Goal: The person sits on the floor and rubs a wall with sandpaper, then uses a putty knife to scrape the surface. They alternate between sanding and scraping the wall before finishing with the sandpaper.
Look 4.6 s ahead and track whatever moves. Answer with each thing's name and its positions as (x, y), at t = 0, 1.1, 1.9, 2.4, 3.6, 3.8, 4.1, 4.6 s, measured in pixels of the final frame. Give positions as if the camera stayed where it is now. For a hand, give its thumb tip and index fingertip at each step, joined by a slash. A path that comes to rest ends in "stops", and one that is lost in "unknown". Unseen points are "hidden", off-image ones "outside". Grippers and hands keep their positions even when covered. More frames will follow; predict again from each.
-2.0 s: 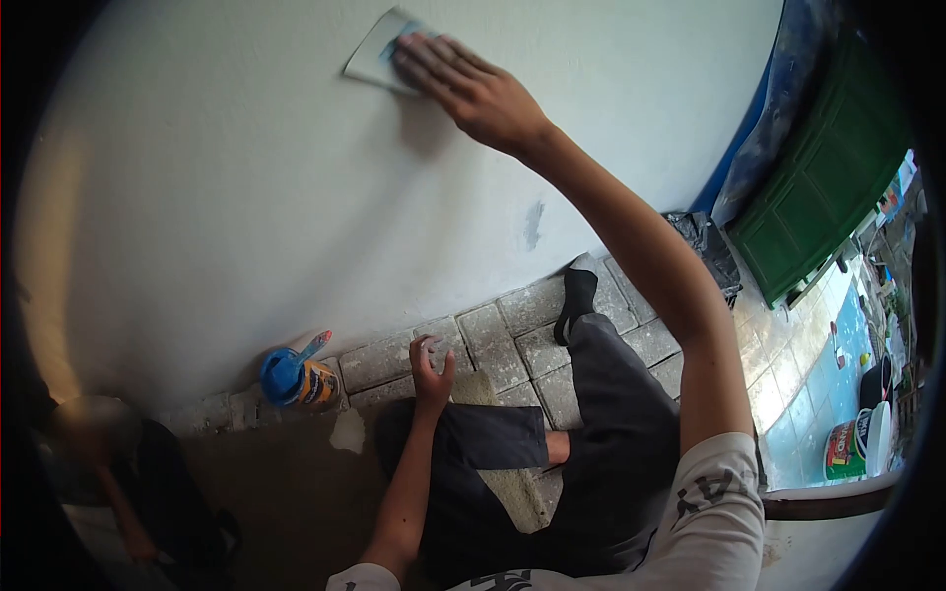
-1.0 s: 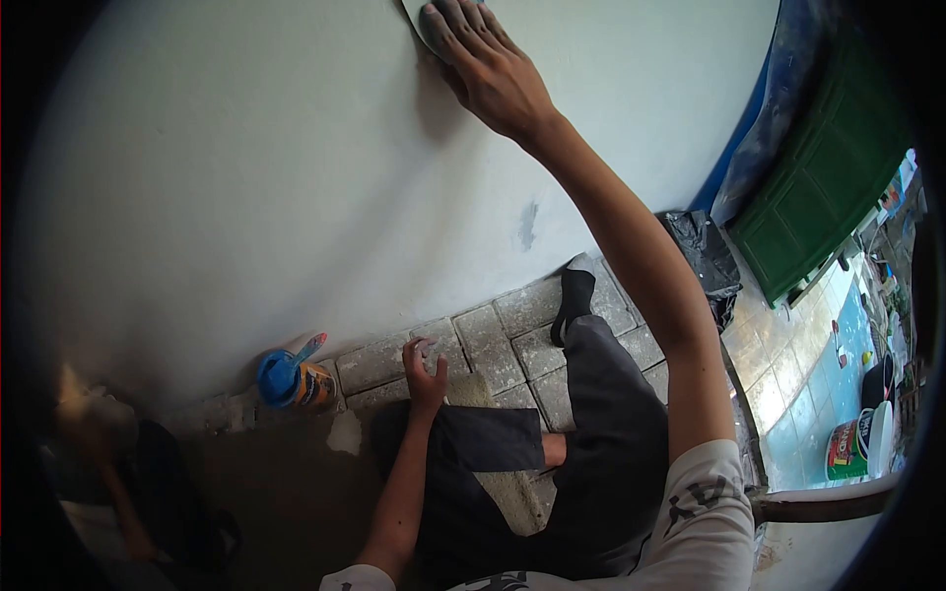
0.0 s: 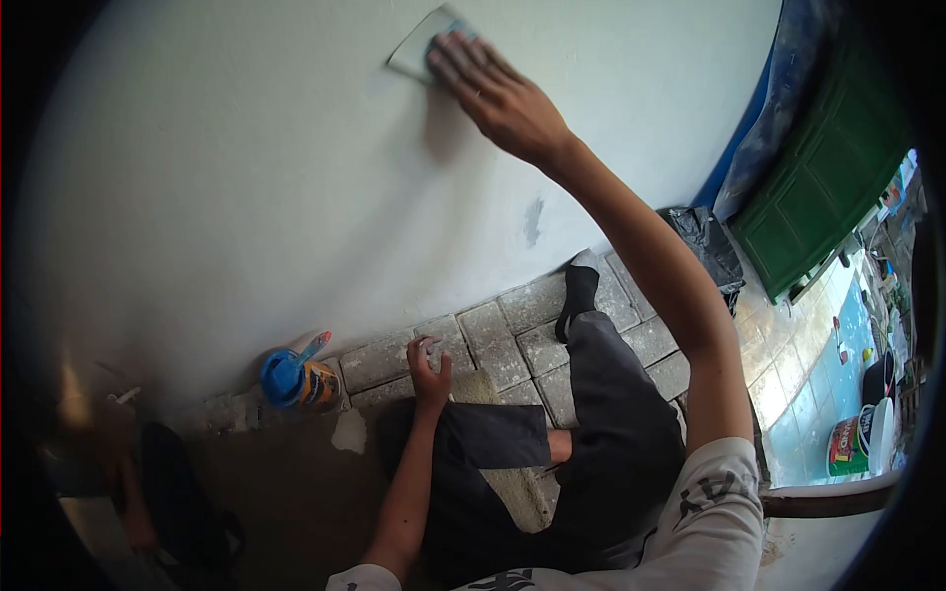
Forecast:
folded sandpaper sheet, reddish-brown with pale printed backing: (435, 47) (432, 100) (410, 87) (382, 91) (383, 82) (390, 66) (377, 108) (500, 66)
right hand: (471, 84)/(443, 45) (455, 116)/(408, 89) (435, 114)/(388, 93) (402, 121)/(356, 97) (418, 102)/(369, 74) (411, 103)/(359, 75) (425, 110)/(378, 83) (490, 112)/(456, 73)

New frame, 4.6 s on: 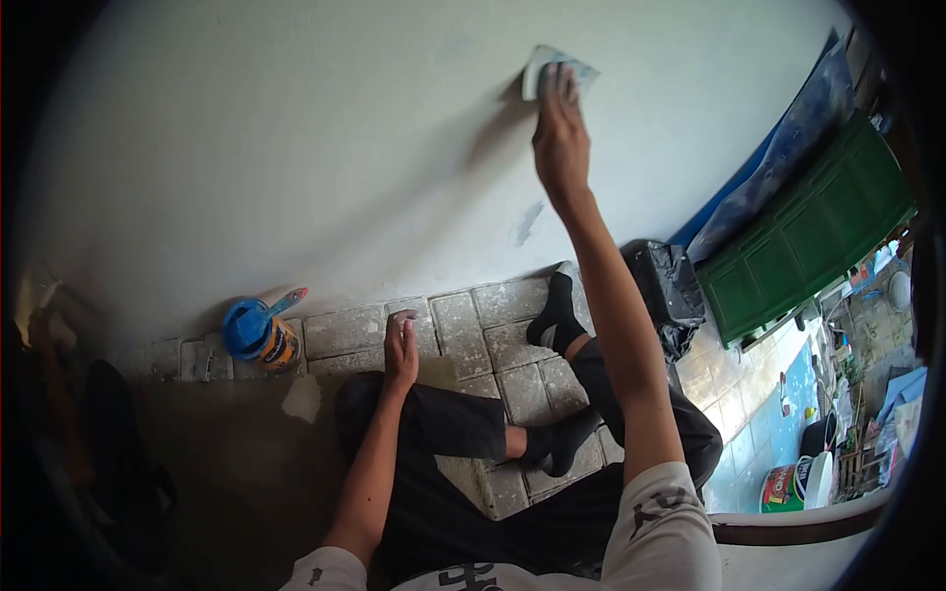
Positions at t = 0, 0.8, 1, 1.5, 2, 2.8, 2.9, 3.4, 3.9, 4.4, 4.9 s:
folded sandpaper sheet, reddish-brown with pale printed backing: (559, 75) (590, 54) (577, 51) (591, 11) (574, 2) outside outside outside (531, 5) outside outside
right hand: (535, 112)/(521, 69) (560, 71)/(587, 34) (548, 66)/(564, 25) (547, 28)/outside (518, 30)/outside (463, 33)/outside (480, 22)/outside (464, 26)/outside (501, 39)/outside (457, 19)/outside (452, 21)/outside

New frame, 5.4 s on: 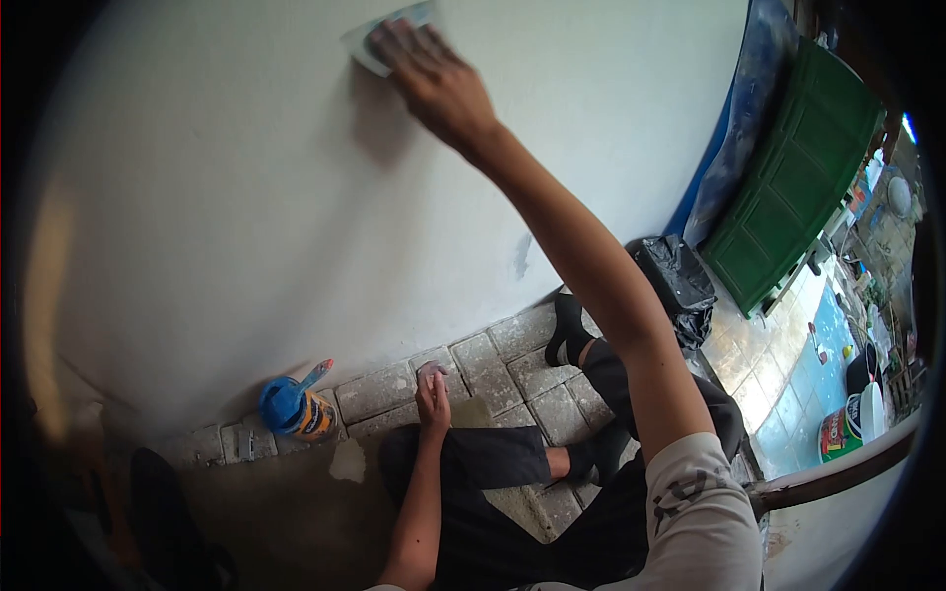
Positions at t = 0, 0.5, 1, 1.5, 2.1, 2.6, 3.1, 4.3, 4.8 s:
folded sandpaper sheet, reddish-brown with pale printed backing: (392, 38) (440, 55) (472, 82) (520, 48) (533, 140) (513, 231) (528, 264) (522, 350) (568, 401)
left hand: (435, 374)/(439, 364) (432, 375)/(438, 365) (433, 375)/(437, 365) (430, 374)/(435, 364) (435, 374)/(439, 365) (434, 373)/(443, 367) (436, 372)/(449, 370) (491, 376)/(480, 362) (544, 387)/(543, 370)
right hand: (412, 62)/(397, 22) (457, 82)/(447, 41) (477, 106)/(459, 72) (521, 76)/(505, 46) (514, 175)/(515, 136) (490, 255)/(495, 223) (516, 263)/(515, 264) (558, 332)/(529, 328) (582, 406)/(549, 382)

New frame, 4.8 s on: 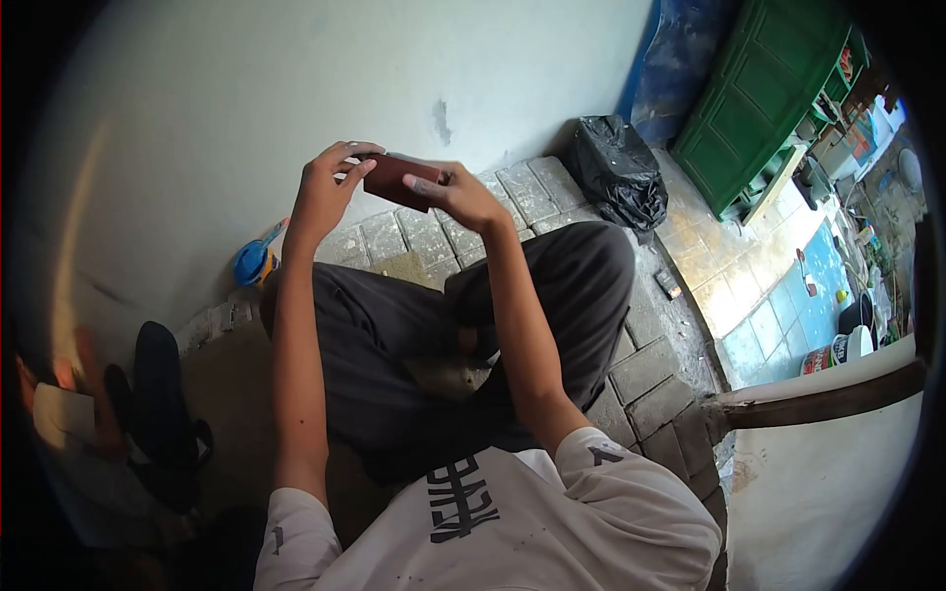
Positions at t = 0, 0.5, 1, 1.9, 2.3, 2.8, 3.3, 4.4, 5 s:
folded sandpaper sheet, reddish-brown with pale printed backing: (402, 182) (457, 207) (455, 102) (444, 114) (446, 121) (453, 127) (445, 110) (449, 104) (440, 87)
left hand: (372, 162)/(376, 154) (397, 173)/(395, 164) (402, 214)/(401, 213) (408, 201)/(406, 198) (412, 204)/(409, 201) (412, 208)/(410, 205) (412, 210)/(410, 207) (404, 198)/(413, 211) (406, 197)/(415, 211)
right hand: (404, 179)/(396, 173) (464, 192)/(453, 199) (446, 111)/(456, 95) (429, 112)/(435, 115) (439, 119)/(432, 127) (444, 124)/(438, 128) (431, 112)/(436, 113) (433, 104)/(447, 99) (430, 91)/(438, 91)

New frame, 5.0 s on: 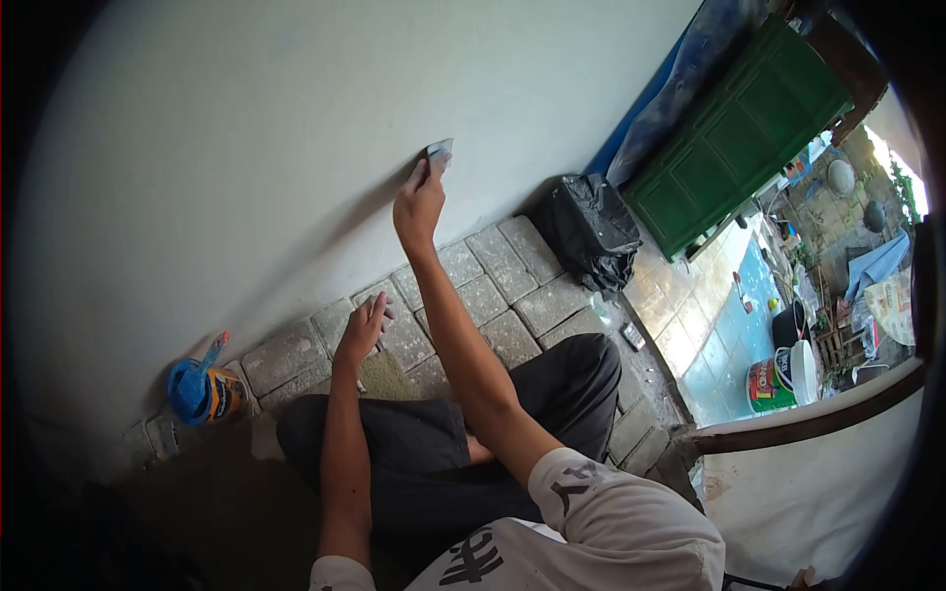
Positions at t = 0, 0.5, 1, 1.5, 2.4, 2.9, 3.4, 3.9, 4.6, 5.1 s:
folded sandpaper sheet, reddish-brown with pale printed backing: (439, 154) (433, 162) (408, 183) (403, 180) (429, 143) (414, 160) (411, 154) (428, 162) (445, 216) (479, 222)
right hand: (429, 160)/(433, 156) (400, 172)/(405, 167) (384, 206)/(396, 171) (396, 203)/(401, 167) (412, 175)/(418, 139) (425, 179)/(438, 146) (411, 191)/(409, 146) (422, 192)/(435, 159) (445, 207)/(436, 210) (482, 211)/(472, 215)

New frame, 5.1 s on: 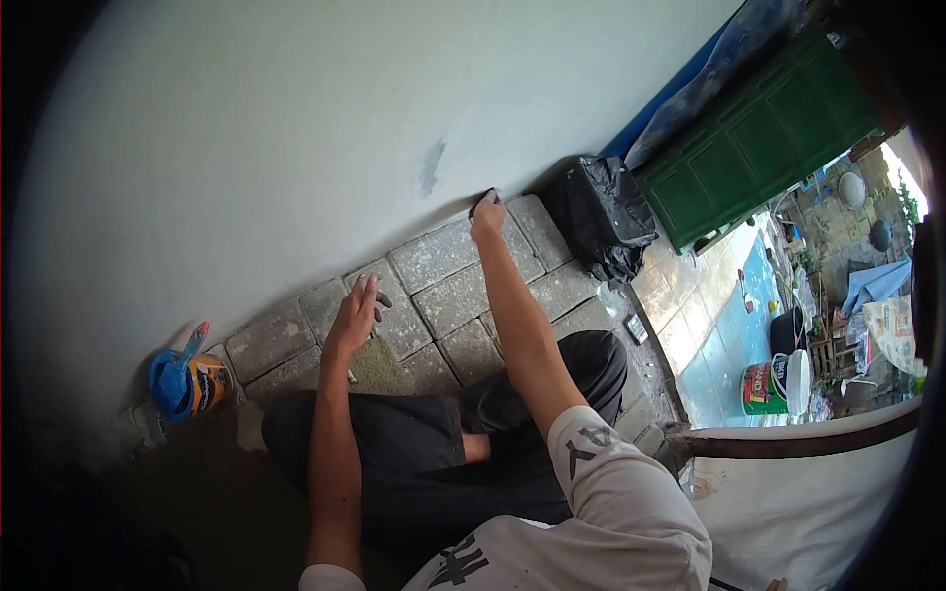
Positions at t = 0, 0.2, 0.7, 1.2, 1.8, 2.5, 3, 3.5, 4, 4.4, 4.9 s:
folded sandpaper sheet, reddish-brown with pale printed backing: (486, 199) (497, 202) (495, 197) (488, 200) (512, 183) (491, 199) (397, 255) (416, 312) (408, 322) stops
left hand: (372, 277)/(378, 278) (372, 279)/(380, 279) (379, 274)/(386, 276) (378, 277)/(389, 279) (377, 277)/(386, 284) (373, 273)/(384, 285) (366, 277)/(377, 284) (387, 310)/(389, 310) (389, 325)/(381, 320) stops
right hand: (491, 189)/(480, 191) (498, 192)/(486, 193) (500, 187)/(491, 185) (488, 193)/(482, 192) (514, 181)/(509, 179) (482, 192)/(477, 191) (401, 268)/(403, 245) (440, 303)/(423, 303) (430, 311)/(412, 314) (429, 311)/(413, 315) (424, 319)/(412, 316)

